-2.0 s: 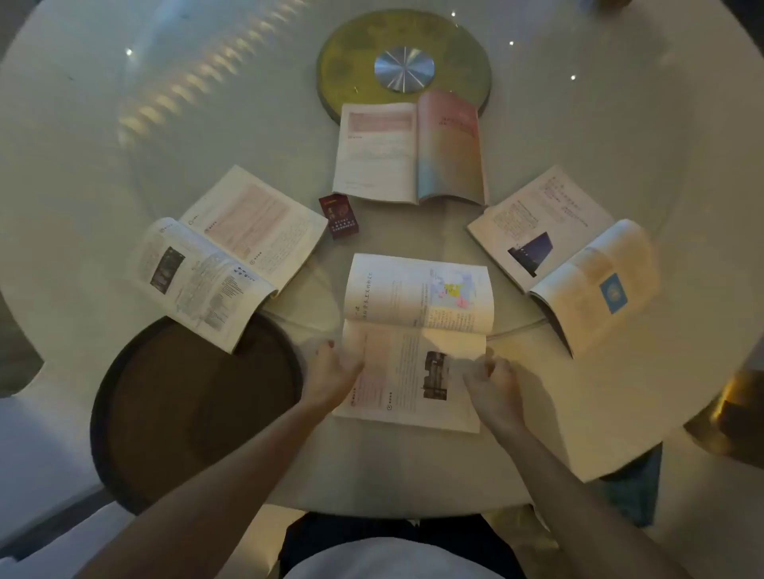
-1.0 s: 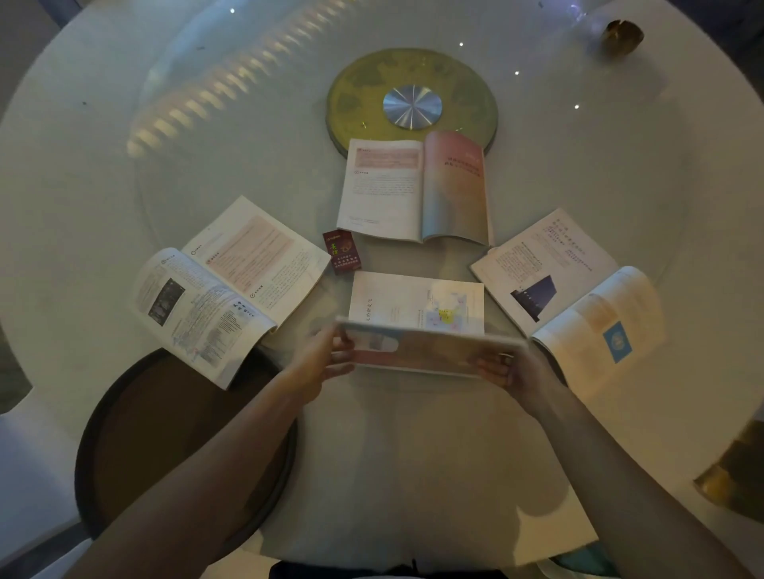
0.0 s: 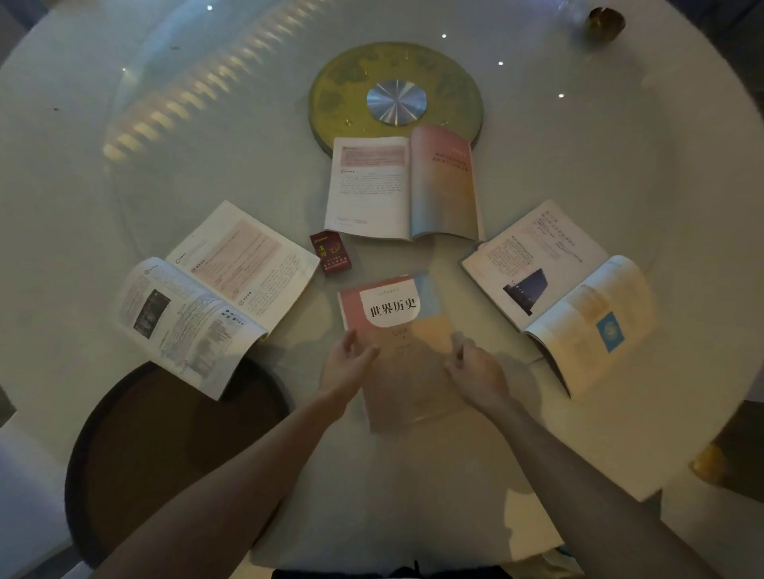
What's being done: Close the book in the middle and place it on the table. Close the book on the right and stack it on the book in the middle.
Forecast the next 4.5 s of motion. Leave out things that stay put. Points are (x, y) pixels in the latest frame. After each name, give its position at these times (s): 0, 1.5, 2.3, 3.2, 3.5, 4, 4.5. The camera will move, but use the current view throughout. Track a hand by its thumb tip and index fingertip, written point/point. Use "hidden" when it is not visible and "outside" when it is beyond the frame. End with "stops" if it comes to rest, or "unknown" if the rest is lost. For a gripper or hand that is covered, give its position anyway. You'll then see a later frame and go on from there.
tan and pink world history book: (401, 351) (386, 355) (386, 355) (386, 355) (386, 355) hidden hidden
world history book with warship cover: (560, 296) (545, 286) (519, 290) (499, 273) (462, 307) (411, 347) (404, 349)
left hand: (375, 346)/(362, 329) (507, 315)/(516, 318) (494, 309)/(485, 321) (470, 301)/(479, 296) (414, 325)/(419, 321) (375, 363)/(371, 349) (365, 367)/(361, 354)
right hand: (448, 362)/(457, 359) (625, 269)/(621, 267) (586, 281)/(596, 285) (580, 228)/(564, 224) (503, 272)/(519, 259) (451, 339)/(440, 329) (442, 341)/(432, 327)

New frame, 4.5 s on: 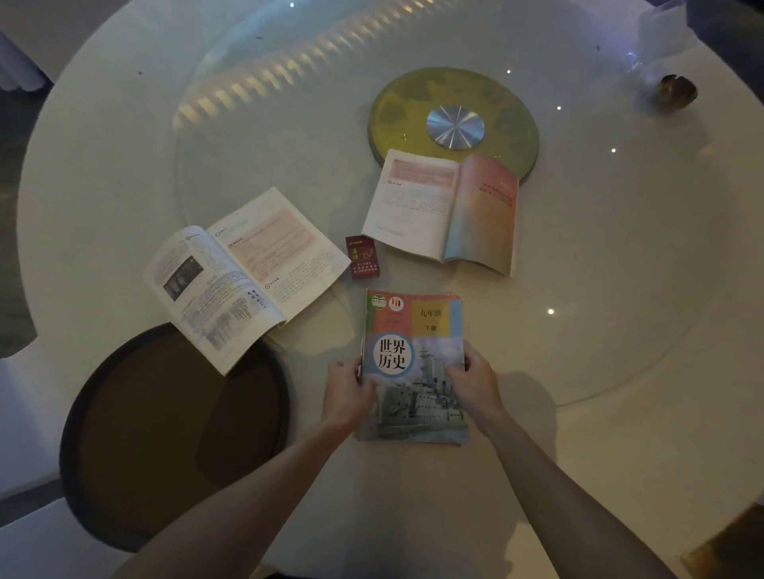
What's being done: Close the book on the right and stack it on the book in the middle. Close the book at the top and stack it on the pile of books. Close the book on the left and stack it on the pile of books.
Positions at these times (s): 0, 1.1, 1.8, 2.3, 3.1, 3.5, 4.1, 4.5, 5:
world history book with warship cover: (413, 367) (408, 388) (408, 388) (408, 388) (408, 388) (408, 388) (408, 388) hidden hidden
Chinese history book with horses cover: (445, 211) (444, 210) (440, 201) (449, 206) (446, 270) (420, 336) (426, 353) (412, 366) (413, 368)
left hand: (373, 376)/(372, 362) (382, 213)/(361, 205) (417, 188)/(422, 209) (450, 204)/(448, 196) (391, 219)/(402, 266) (398, 292)/(405, 290) (410, 298)/(408, 273) (379, 371)/(373, 356) (374, 372)/(360, 358)
right hand: (454, 368)/(447, 352) (504, 234)/(504, 241) (442, 200)/(422, 222) (481, 287)/(498, 274) (521, 240)/(516, 258) (490, 339)/(521, 337) (481, 355)/(474, 361) (457, 397)/(464, 413) (454, 381)/(454, 381)

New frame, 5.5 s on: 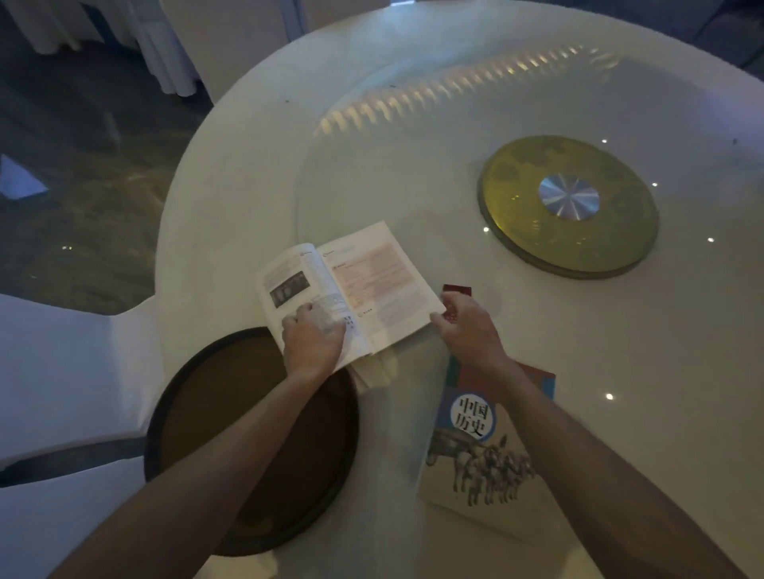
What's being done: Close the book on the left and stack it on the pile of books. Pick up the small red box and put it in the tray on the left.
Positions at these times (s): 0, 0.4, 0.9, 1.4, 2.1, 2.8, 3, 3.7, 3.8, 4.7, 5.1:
Chinese history book with yellow cover: (346, 296) (352, 307) (366, 303) (365, 311) (476, 372) (488, 433) (491, 434) (495, 433) (507, 421) (531, 381) (531, 381)
small red box: (457, 295) (457, 295) (457, 295) (457, 295) (457, 295) (457, 295) (457, 295) (457, 295) (457, 295) (466, 305) (429, 331)
left hand: (341, 321)/(309, 307) (294, 316)/(265, 320) (328, 276)/(315, 273) (335, 305)/(319, 298) (431, 359)/(431, 348) (453, 419)/(451, 401) (457, 423)/(452, 402) (456, 417)/(454, 404) (464, 403)/(464, 391) (453, 310)/(458, 307) (414, 326)/(409, 323)
right hand: (433, 314)/(439, 297) (401, 294)/(411, 282) (410, 297)/(406, 297) (392, 314)/(390, 298) (523, 401)/(517, 383) (540, 466)/(543, 447) (543, 468)/(557, 445) (552, 468)/(552, 488) (558, 460)/(557, 480) (486, 320)/(478, 319) (434, 341)/(425, 337)

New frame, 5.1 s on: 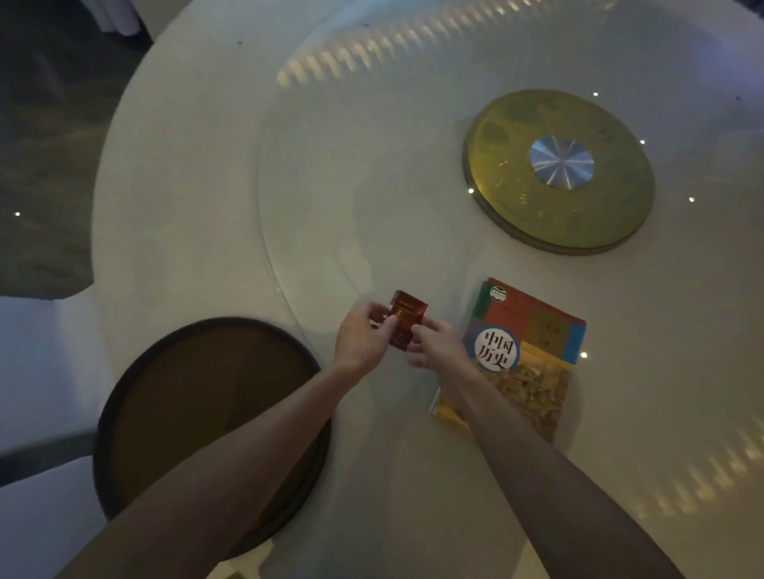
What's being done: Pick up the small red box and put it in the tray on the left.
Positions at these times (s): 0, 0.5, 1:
small red box: (405, 319) (284, 365) (272, 385)
left hand: (388, 316)/(383, 311) (257, 355)/(260, 349) (255, 378)/(254, 366)
right hand: (410, 330)/(400, 326) (286, 376)/(282, 379) (270, 403)/(274, 401)

